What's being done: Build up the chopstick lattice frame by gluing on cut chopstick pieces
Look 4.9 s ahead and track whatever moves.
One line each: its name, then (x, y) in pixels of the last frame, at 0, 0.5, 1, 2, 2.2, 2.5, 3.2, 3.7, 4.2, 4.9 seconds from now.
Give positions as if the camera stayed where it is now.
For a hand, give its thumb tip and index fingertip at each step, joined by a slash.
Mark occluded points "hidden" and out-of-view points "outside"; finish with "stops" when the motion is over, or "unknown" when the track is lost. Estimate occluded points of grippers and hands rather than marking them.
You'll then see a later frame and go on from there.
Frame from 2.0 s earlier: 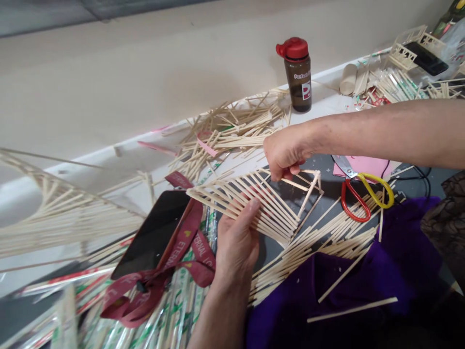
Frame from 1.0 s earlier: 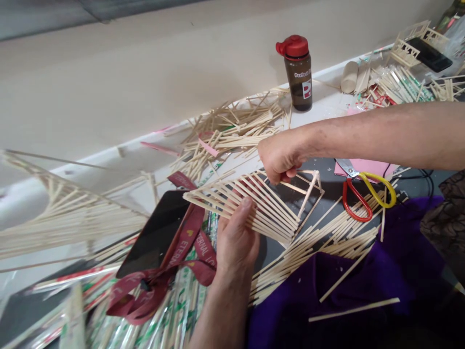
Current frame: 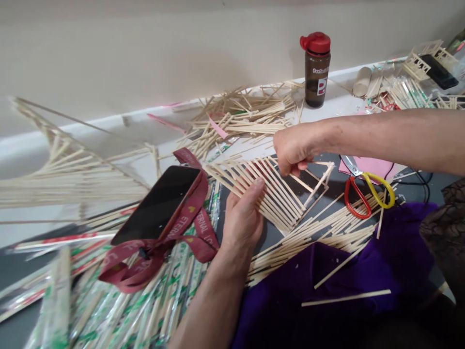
right hand: (288, 174)/(290, 175) (287, 176)/(296, 179) (281, 183)/(292, 178) (282, 182)/(294, 178) (282, 182)/(294, 178) (283, 180)/(294, 176) (278, 148)/(274, 152) (274, 157)/(264, 159) (274, 158)/(268, 161) (277, 158)/(271, 163)

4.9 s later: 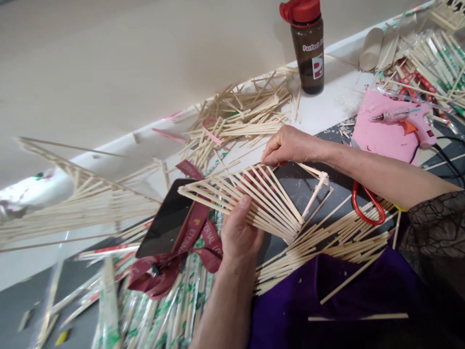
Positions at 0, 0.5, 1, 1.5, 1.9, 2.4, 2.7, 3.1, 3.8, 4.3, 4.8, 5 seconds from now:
chopstick lattice frame: (258, 198) (259, 199) (261, 197) (270, 207) (275, 207) (273, 203) (273, 204) (275, 198) (269, 185) (256, 192) (267, 180) (268, 178)
cut chopstick piece: (284, 193) (285, 192) (284, 190) (286, 198) (287, 199) (287, 195) (286, 197) (288, 196) (281, 201) stops
left hand: (248, 194)/(257, 178) (248, 193)/(258, 179) (249, 195)/(257, 177) (259, 208)/(274, 191) (274, 212)/(289, 192) (273, 212)/(285, 195) (275, 214)/(280, 198) (274, 209)/(272, 201) (263, 184)/(265, 177) (237, 219)/(236, 214) (266, 230)/(263, 228) (263, 228)/(265, 229)
right hand: (272, 162)/(266, 169) (272, 163)/(266, 169) (267, 157)/(267, 164) (329, 212)/(339, 216) (309, 222)/(318, 216) (323, 214)/(329, 218) (341, 202)/(347, 209) (333, 199)/(325, 198) (308, 226)/(304, 231) (300, 183)/(294, 189) (299, 183)/(303, 189) (300, 186)/(300, 191)

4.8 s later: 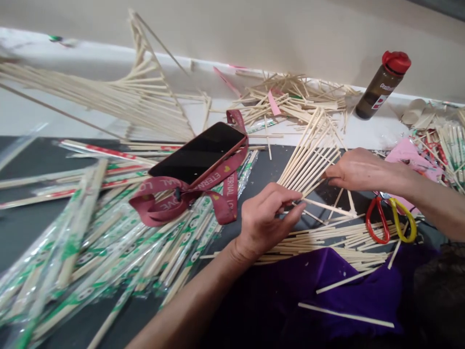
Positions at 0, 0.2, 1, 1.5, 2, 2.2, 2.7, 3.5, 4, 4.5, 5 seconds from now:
chopstick lattice frame: (318, 165) (318, 164) (400, 170) stops
cut chopstick piece: (317, 185) (315, 185) (311, 182) (311, 170) (368, 133) (383, 136) (374, 177) (411, 255) (458, 293) (426, 245) (443, 284)
left hand: (302, 204)/(303, 201) (301, 201)/(304, 202) (277, 176)/(271, 178) (280, 165)/(270, 167) unknown
right hand: (333, 181)/(334, 187) (331, 184)/(329, 187) (356, 155)/(346, 156) (357, 182)/(349, 180) (399, 176)/(393, 180) (417, 193)/(404, 194) (390, 187)/(375, 188) (452, 195)/(414, 187) outside/(426, 208) (446, 183)/(423, 186) (446, 190)/(434, 198)

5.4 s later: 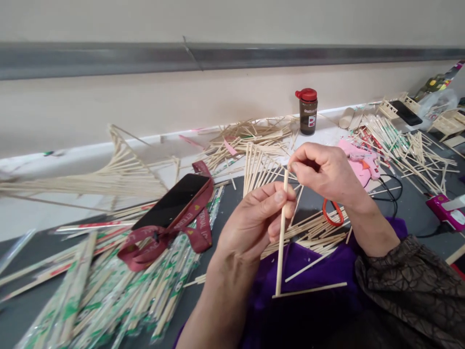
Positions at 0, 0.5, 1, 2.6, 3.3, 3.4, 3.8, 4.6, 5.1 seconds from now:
cut chopstick piece: (282, 233) (255, 234) (259, 215) (215, 204) (223, 203) (224, 202) (233, 199) (249, 208) (241, 197)
pink hot glue gun: (367, 160) (367, 160) (367, 160) (367, 160) (367, 160) (367, 160) (366, 160) (348, 76) (272, 115)
left hand: (289, 202)/(294, 205) (239, 197)/(251, 198) (248, 189)/(256, 188) (191, 177)/(204, 184) (205, 187)/(219, 189) (207, 186)/(219, 189) (213, 178)/(224, 185) (219, 180)/(235, 180) (215, 169)/(234, 166)
right hand: (298, 161)/(296, 168) (322, 145)/(319, 145) (264, 212)/(254, 217) (290, 173)/(286, 184) (376, 168)/(376, 164) (374, 169)/(376, 164) (374, 165)/(376, 172) (355, 113)/(348, 114) (305, 154)/(297, 148)

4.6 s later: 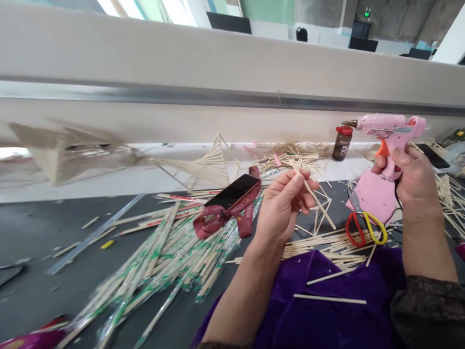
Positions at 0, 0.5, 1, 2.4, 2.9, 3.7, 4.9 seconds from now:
cut chopstick piece: (315, 197) (305, 191) (309, 192) (309, 192) (310, 192) (308, 192) (252, 167)
pink hot glue gun: (391, 133) (353, 148) (345, 154) (342, 155) (343, 155) (343, 156) (341, 165)
left hand: (306, 175)/(308, 178) (299, 170)/(302, 171) (305, 174)/(305, 176) (306, 175)/(308, 176) (308, 175)/(308, 176) (306, 174)/(307, 175) (245, 157)/(241, 158)
right hand: (388, 150)/(382, 149) (351, 171)/(345, 167) (346, 172)/(340, 174) (342, 173)/(343, 179) (343, 173)/(345, 177) (343, 173)/(345, 179) (345, 182)/(339, 177)

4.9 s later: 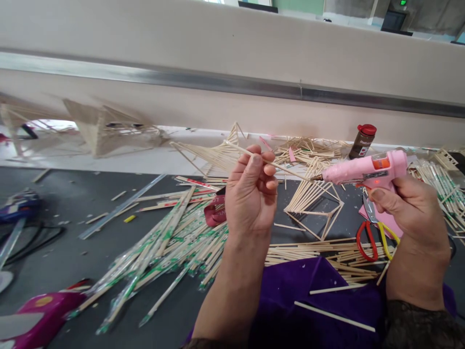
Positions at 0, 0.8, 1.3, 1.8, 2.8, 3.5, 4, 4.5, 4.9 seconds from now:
cut chopstick piece: (267, 161) (268, 162) (267, 162) (268, 161) (268, 161) (268, 162) (285, 167) (303, 172) (321, 180)
pink hot glue gun: (373, 172) (373, 172) (374, 171) (374, 171) (375, 172) (375, 173) (413, 153) (417, 204) (414, 204)
right hand: (370, 191)/(363, 184) (370, 191)/(365, 185) (371, 192)/(363, 184) (369, 192)/(364, 184) (370, 193)/(365, 184) (371, 194)/(364, 186) (408, 171)/(403, 170) (416, 205)/(418, 209) (415, 208)/(420, 214)

